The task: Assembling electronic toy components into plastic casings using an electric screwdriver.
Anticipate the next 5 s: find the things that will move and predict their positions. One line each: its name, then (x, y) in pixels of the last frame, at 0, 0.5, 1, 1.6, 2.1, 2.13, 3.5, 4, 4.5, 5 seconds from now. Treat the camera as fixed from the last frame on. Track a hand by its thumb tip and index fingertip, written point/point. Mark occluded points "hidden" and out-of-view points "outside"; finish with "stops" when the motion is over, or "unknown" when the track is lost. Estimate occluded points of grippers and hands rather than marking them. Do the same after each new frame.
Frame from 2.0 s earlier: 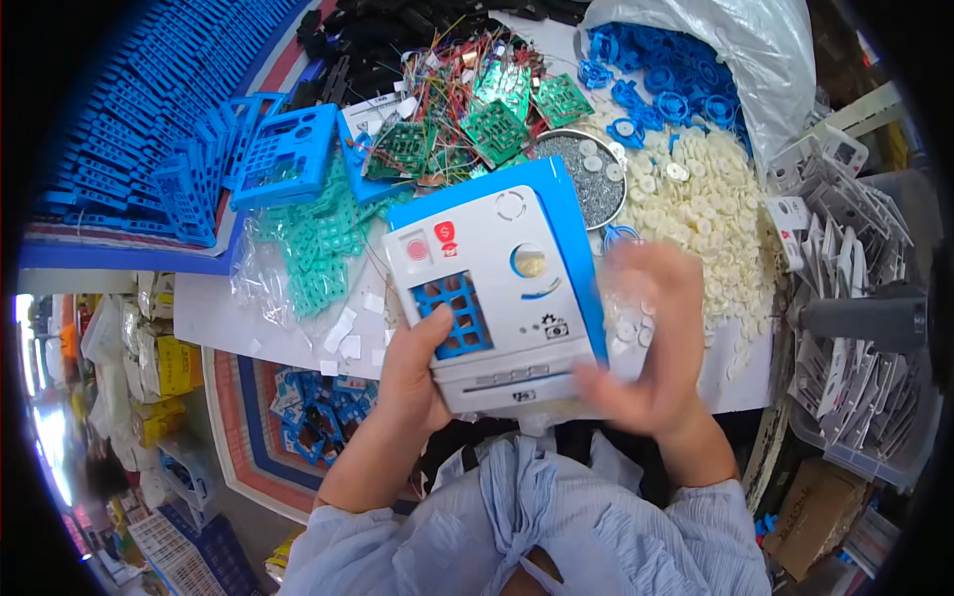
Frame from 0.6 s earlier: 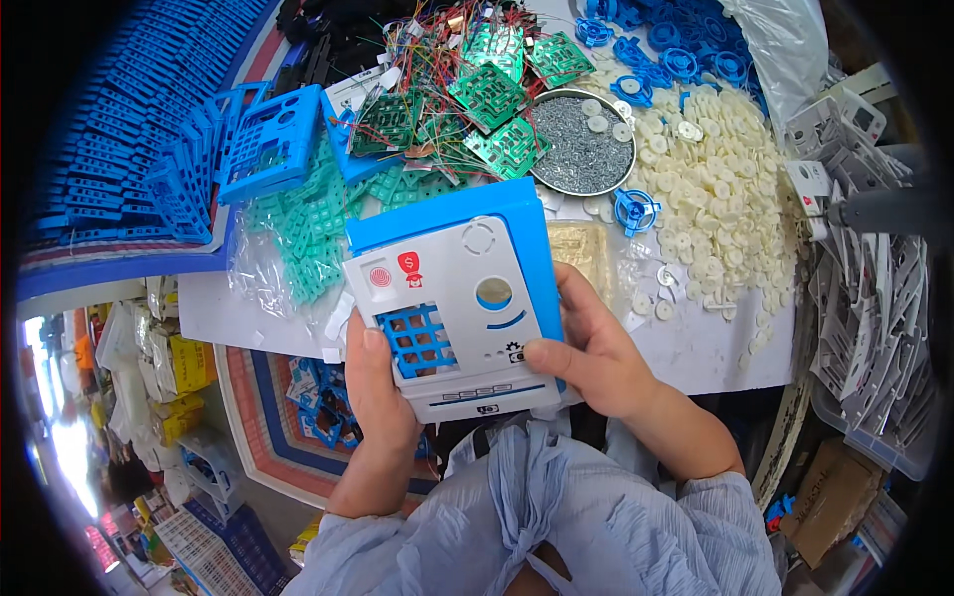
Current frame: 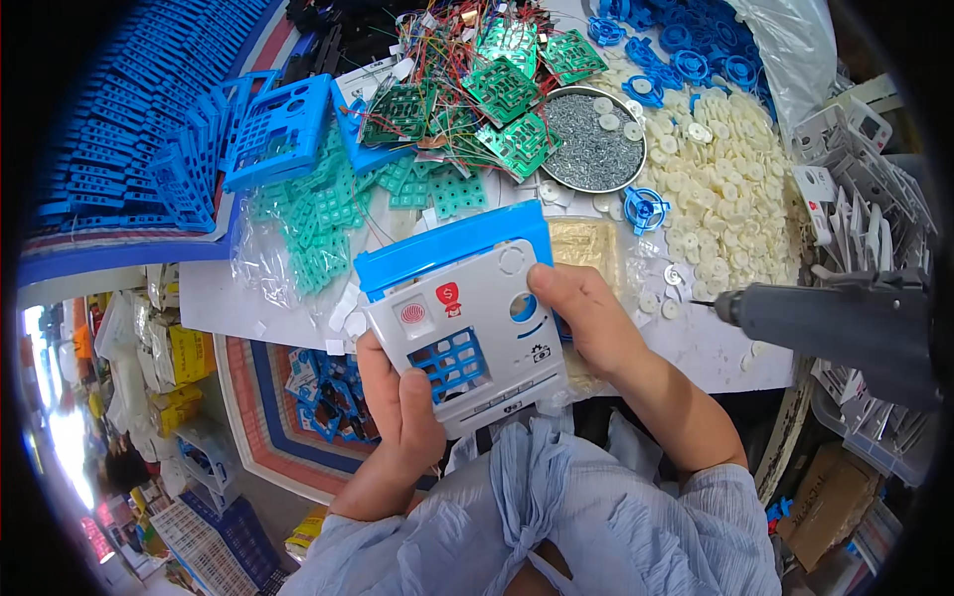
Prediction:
blue plastic casing with white faceplate: (465, 316) (438, 315) (429, 320) (457, 315) (499, 336) (497, 324) (544, 298) stops
left hand: (408, 371)/(397, 312) (372, 344)/(376, 299) (372, 349)/(372, 308) (385, 323)/(392, 287) (434, 255)/(440, 198) (444, 249)/(451, 186) (532, 355)/(560, 320) stops
right hand: (531, 274)/(498, 296) (492, 327)/(469, 295) (478, 384)/(472, 328) (526, 363)/(499, 300) (588, 321)/(560, 295) (589, 312)/(558, 294) (687, 255)/(692, 242) (590, 322)/(599, 320) stops

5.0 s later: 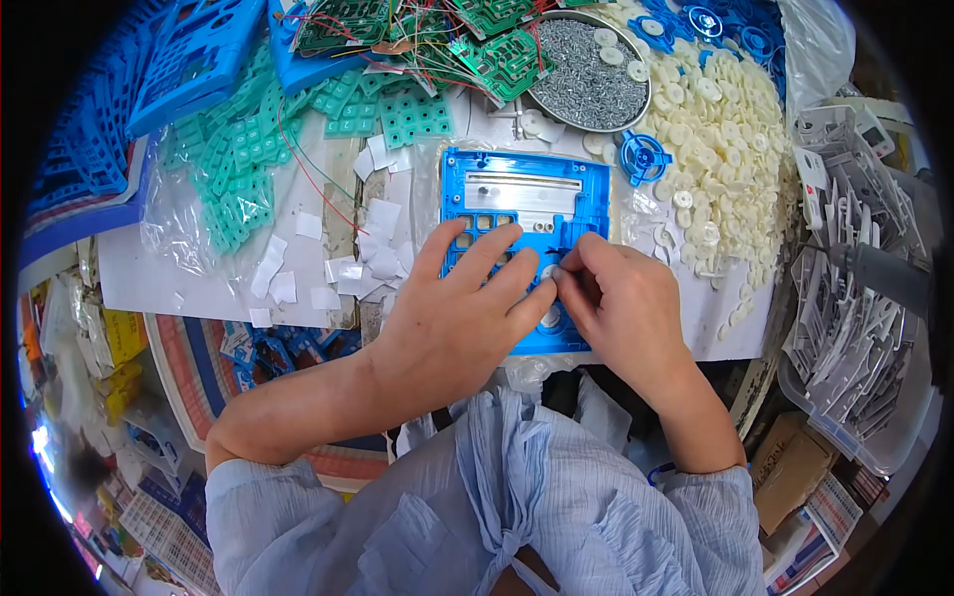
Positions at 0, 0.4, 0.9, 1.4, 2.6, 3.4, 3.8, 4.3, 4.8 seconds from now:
gray electric screwdriver: (891, 276) (891, 276) (829, 208) (827, 264) (742, 370) (853, 226) (882, 246) stops
left hand: (507, 320)/(537, 286) (552, 232)/(568, 210) (579, 82)/(566, 78) (587, 181)/(597, 168) (543, 311)/(534, 294) (273, 209)/(259, 183) (285, 145)/(286, 132) (267, 149)/(270, 137) (314, 219)/(315, 194)

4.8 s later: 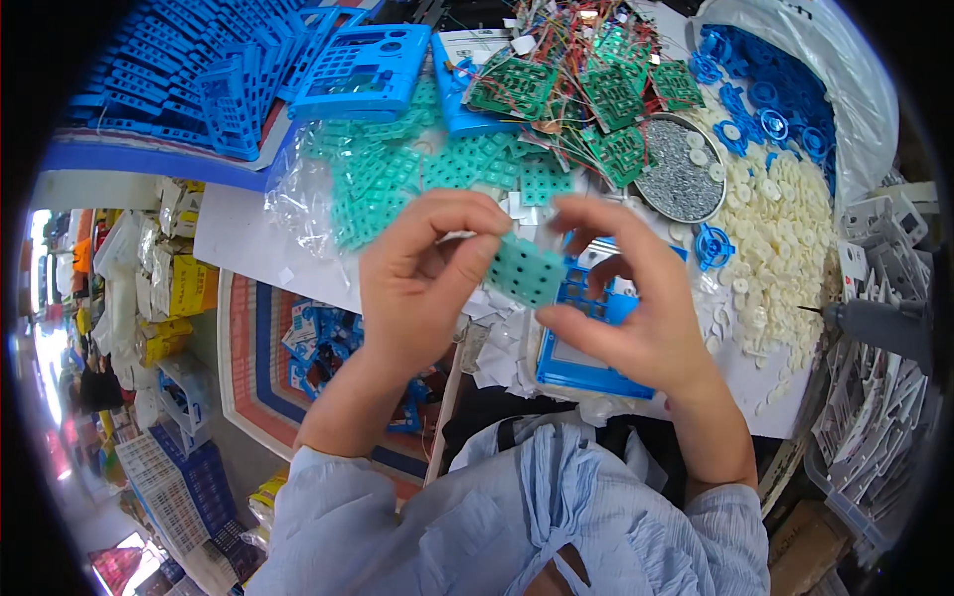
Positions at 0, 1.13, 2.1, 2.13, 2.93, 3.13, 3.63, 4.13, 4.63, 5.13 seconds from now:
green rubber keypad: (525, 271) (585, 301) stops
brown-backed circuit board with wires: (513, 85) (513, 85) (454, 20) (465, 34) (476, 196) (529, 251) (496, 227) (501, 235) (515, 235) (494, 289)
left hand: (482, 243)/(492, 226) (529, 332)/(554, 324) (438, 56)/(448, 46) (448, 69)/(456, 57) (429, 189)/(474, 212) (496, 240)/(534, 211) (454, 224)/(476, 194) (447, 233)/(511, 214) (466, 236)/(518, 197) (467, 312)/(490, 253)
right hand: (569, 297)/(565, 256) (596, 308)/(602, 268) (580, 118)/(577, 112) (565, 105)/(561, 101) (568, 270)/(549, 241) (577, 248)/(543, 246) (621, 233)/(606, 242) (600, 248)/(592, 246) (569, 364)/(591, 355) (605, 325)/(595, 264)

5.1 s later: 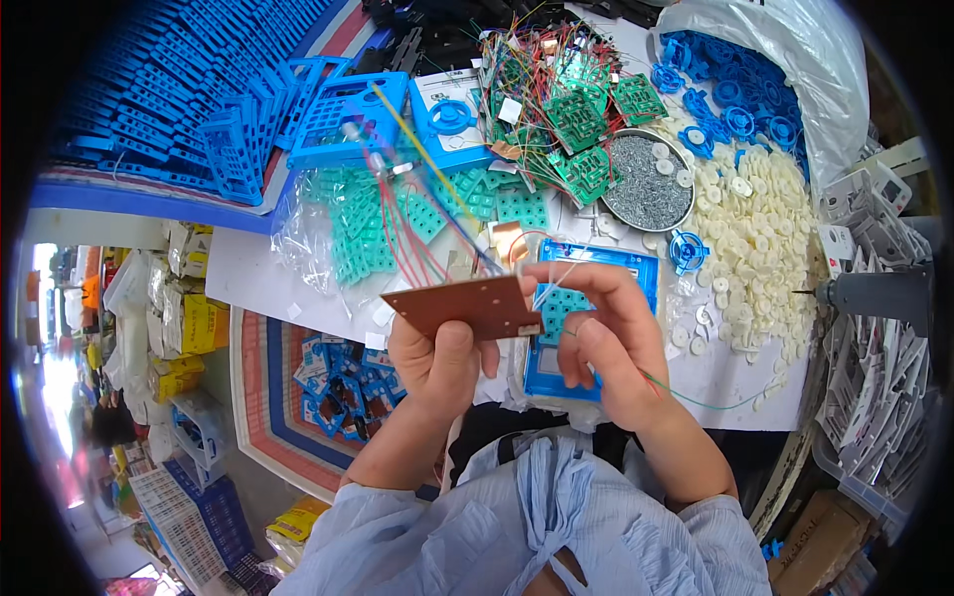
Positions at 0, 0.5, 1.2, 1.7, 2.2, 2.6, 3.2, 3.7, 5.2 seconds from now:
brown-backed circuit board with wires: (462, 307) (408, 298) (476, 404) (458, 384) (545, 405) (560, 401) (577, 326) (578, 319) (569, 314)
left hand: (445, 329)/(463, 278) (374, 313)/(410, 263) (452, 416)/(497, 401) (424, 383)/(461, 377) (521, 414)/(538, 387) (543, 411)/(567, 388) (540, 451)/(537, 362) (535, 456)/(547, 369) (643, 194)/(636, 188)
right hand: (570, 332)/(556, 279) (512, 394)/(526, 432) (638, 496)/(661, 375) (550, 455)/(543, 428) (699, 455)/(705, 404) (599, 460)/(595, 407) (588, 317)/(590, 298) (590, 307)/(589, 279) (552, 401)/(566, 332)

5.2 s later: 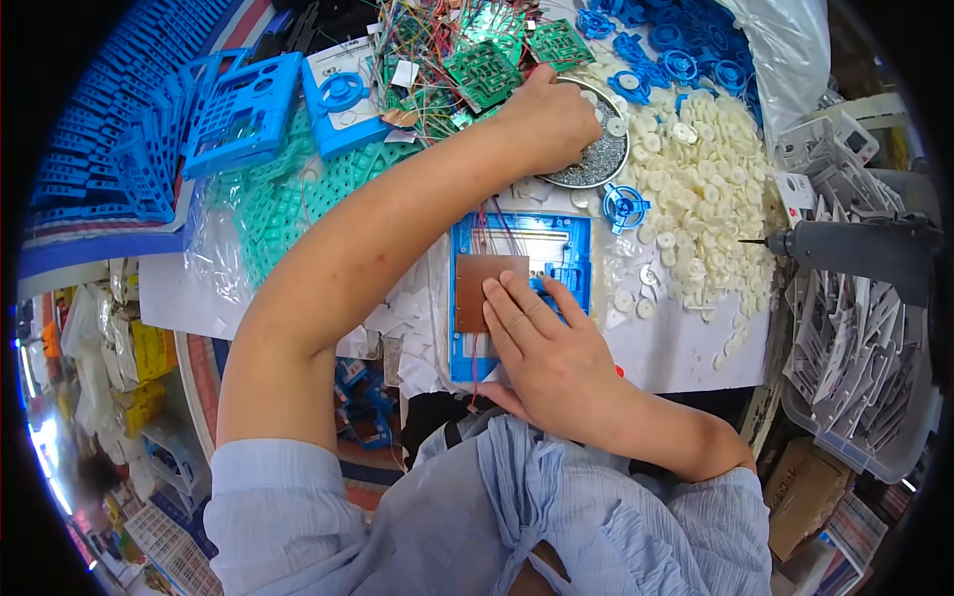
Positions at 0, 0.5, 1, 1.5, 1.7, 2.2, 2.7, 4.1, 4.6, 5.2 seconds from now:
gray electric screwdriver: (862, 249) (862, 249) (862, 249) (862, 249) (790, 233) (628, 349) (633, 361) (670, 312) (704, 322) (711, 325)
left hand: (574, 148)/(566, 141) (590, 125)/(572, 119) (494, 312)/(484, 303) (491, 321)/(489, 319) (487, 321)/(491, 317) (492, 333)/(490, 329) (493, 326)/(482, 322) (562, 124)/(568, 126) (575, 134)/(576, 138) (604, 142)/(579, 125)

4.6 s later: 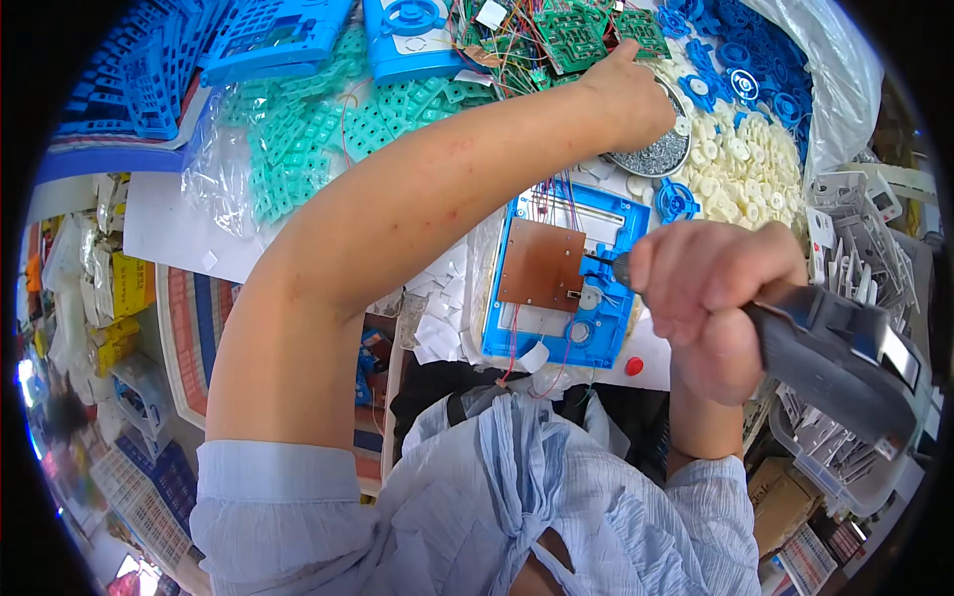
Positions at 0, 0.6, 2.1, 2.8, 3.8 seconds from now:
gray electric screwdriver: (790, 335) (795, 340) (729, 288) (722, 285) (878, 280)
left hand: (633, 121)/(630, 125) (667, 136)/(644, 114) (521, 335)/(514, 287) (516, 336)/(509, 292) (505, 382)/(481, 389)
right hand: (698, 341)/(716, 294) (768, 352)/(760, 293) (586, 260)/(610, 229) (515, 254)/(567, 244) (546, 369)/(535, 344)

